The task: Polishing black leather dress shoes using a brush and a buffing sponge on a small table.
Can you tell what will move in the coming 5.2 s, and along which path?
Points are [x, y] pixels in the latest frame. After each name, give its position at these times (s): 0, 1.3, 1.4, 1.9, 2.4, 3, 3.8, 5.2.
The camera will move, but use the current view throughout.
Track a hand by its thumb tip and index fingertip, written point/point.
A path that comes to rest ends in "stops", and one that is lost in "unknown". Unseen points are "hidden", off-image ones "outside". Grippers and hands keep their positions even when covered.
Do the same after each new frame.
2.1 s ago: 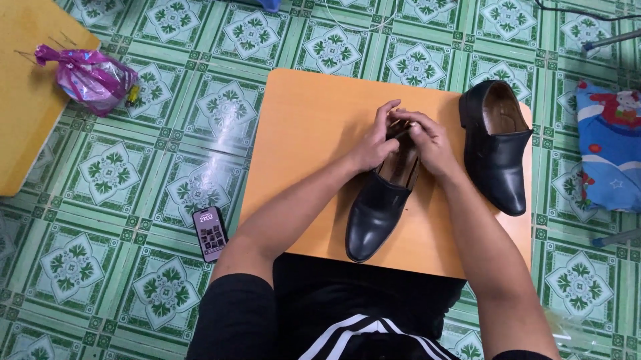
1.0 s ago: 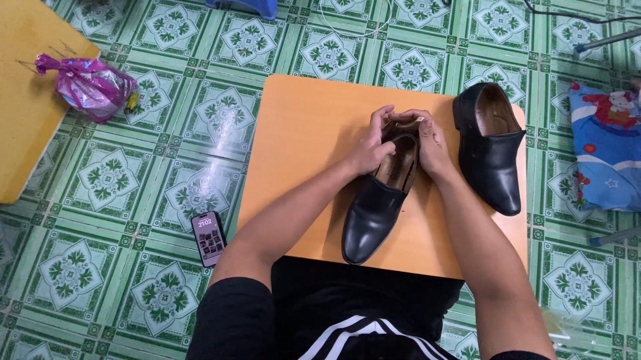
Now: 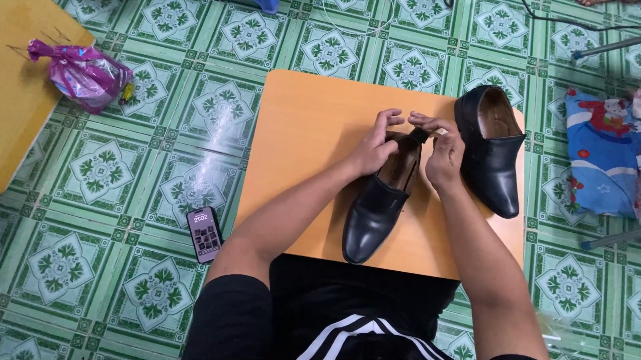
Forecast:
small wooden shoe brush: [425, 134] [426, 139] [430, 139] [426, 143] [410, 136] [413, 136] [411, 136] hidden
left hand: [393, 150]/[400, 112] [395, 149]/[398, 114] [394, 148]/[397, 115] [395, 148]/[398, 116] [396, 150]/[399, 117] [396, 150]/[400, 118] [394, 150]/[399, 118] [395, 158]/[400, 145]
right hand: [453, 133]/[423, 129] [451, 130]/[424, 127] [460, 140]/[429, 132] [452, 136]/[423, 131] [432, 131]/[410, 133] [429, 133]/[410, 134] [426, 134]/[411, 133] [425, 149]/[415, 146]

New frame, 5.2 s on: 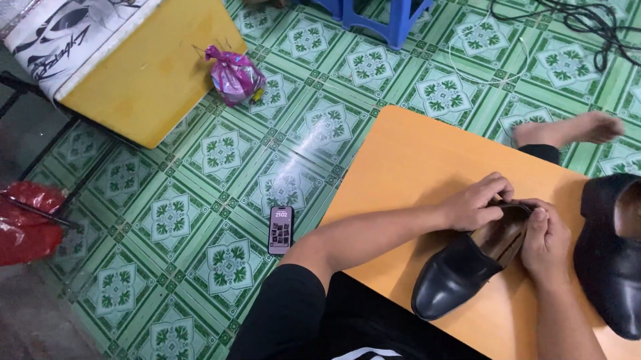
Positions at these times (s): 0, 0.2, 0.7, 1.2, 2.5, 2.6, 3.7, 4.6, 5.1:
small wooden shoe brush: hidden hidden hidden hidden [542, 212] [544, 214] [554, 201] stops
right hand: [538, 211]/[525, 204] [539, 211]/[527, 204] [538, 211]/[525, 206] [541, 214]/[528, 208] [541, 215]/[536, 215] [542, 216]/[537, 218] [551, 202]/[545, 203] [556, 204]/[550, 205] [553, 200]/[546, 201]

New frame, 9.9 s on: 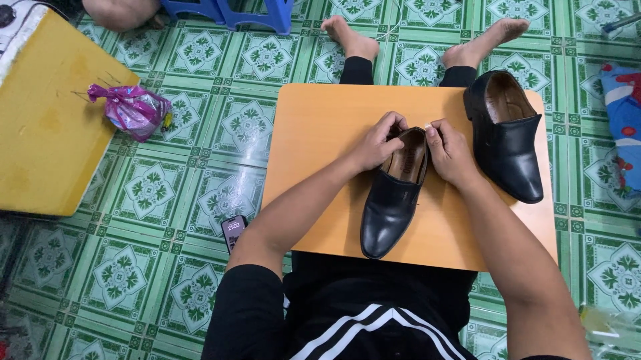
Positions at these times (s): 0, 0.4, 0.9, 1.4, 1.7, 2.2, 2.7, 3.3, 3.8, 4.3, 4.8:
left hand: [404, 146]/[405, 131] [403, 146]/[405, 131] [403, 146]/[405, 131] [402, 147]/[404, 131] [403, 146]/[405, 130] [402, 147]/[405, 130] [403, 146]/[405, 130] [404, 146]/[406, 130] [412, 148]/[416, 126] [359, 285]/[374, 293] [385, 329]/[412, 340]

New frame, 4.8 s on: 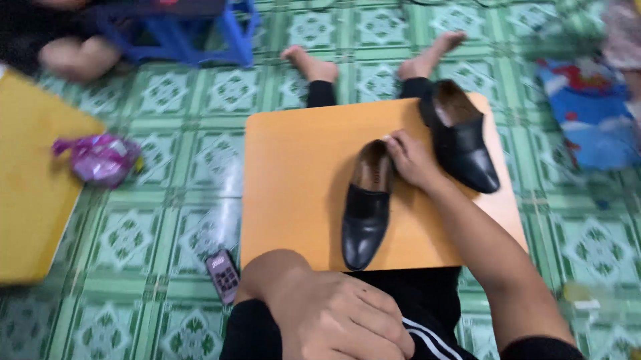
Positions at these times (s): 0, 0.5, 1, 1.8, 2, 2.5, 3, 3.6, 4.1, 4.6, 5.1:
left hand: [358, 339]/[385, 346] [395, 340]/[379, 334] [398, 332]/[392, 335] [346, 316]/[354, 316] [209, 171]/[239, 171] [160, 161]/[189, 146] [163, 129]/[197, 91] [207, 121]/[231, 83] [206, 122]/[233, 88] [206, 125]/[231, 93] [213, 121]/[241, 93]
right hand: [389, 142]/[387, 143] [387, 139]/[388, 143] [386, 138]/[387, 141] [388, 137]/[389, 139] [388, 138]/[386, 140] [391, 141]/[388, 144] [397, 145]/[396, 147] [400, 141]/[403, 137] [474, 117]/[421, 103] stops

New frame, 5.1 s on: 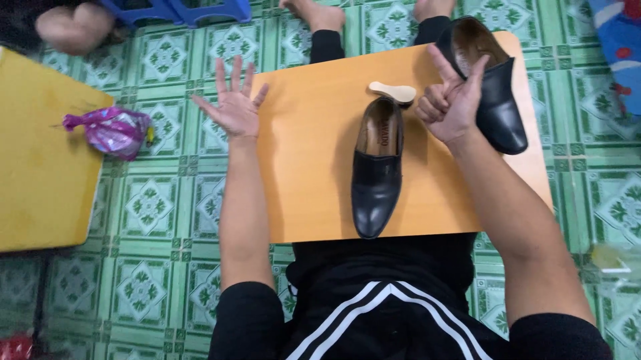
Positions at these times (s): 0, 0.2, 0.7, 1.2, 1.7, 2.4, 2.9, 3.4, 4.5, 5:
black leather dress shoe: [378, 168] [378, 168] [378, 168] [378, 168] [378, 168] [378, 173] [368, 163] [356, 155] [353, 155] [348, 153]
small wooden shoe brush: [394, 93] [394, 93] [394, 94] [393, 94] [391, 91] [392, 91] [392, 91] [419, 89] [382, 110] [382, 102]
left hand: [194, 98]/[221, 61] [254, 88]/[262, 76] [327, 108]/[327, 98] [327, 109]/[327, 99] [352, 112]/[356, 97] [368, 119]/[373, 105] [354, 113]/[367, 101] [349, 110]/[358, 92] [358, 106]/[362, 89] [353, 108]/[358, 93]
right hand: [489, 63]/[424, 47] [420, 86]/[408, 80] [406, 104]/[402, 90] [405, 106]/[402, 91] [403, 106]/[400, 87] [402, 109]/[401, 87] [405, 107]/[404, 86] [415, 87]/[428, 82] [383, 118]/[389, 110] [388, 101]/[394, 97]

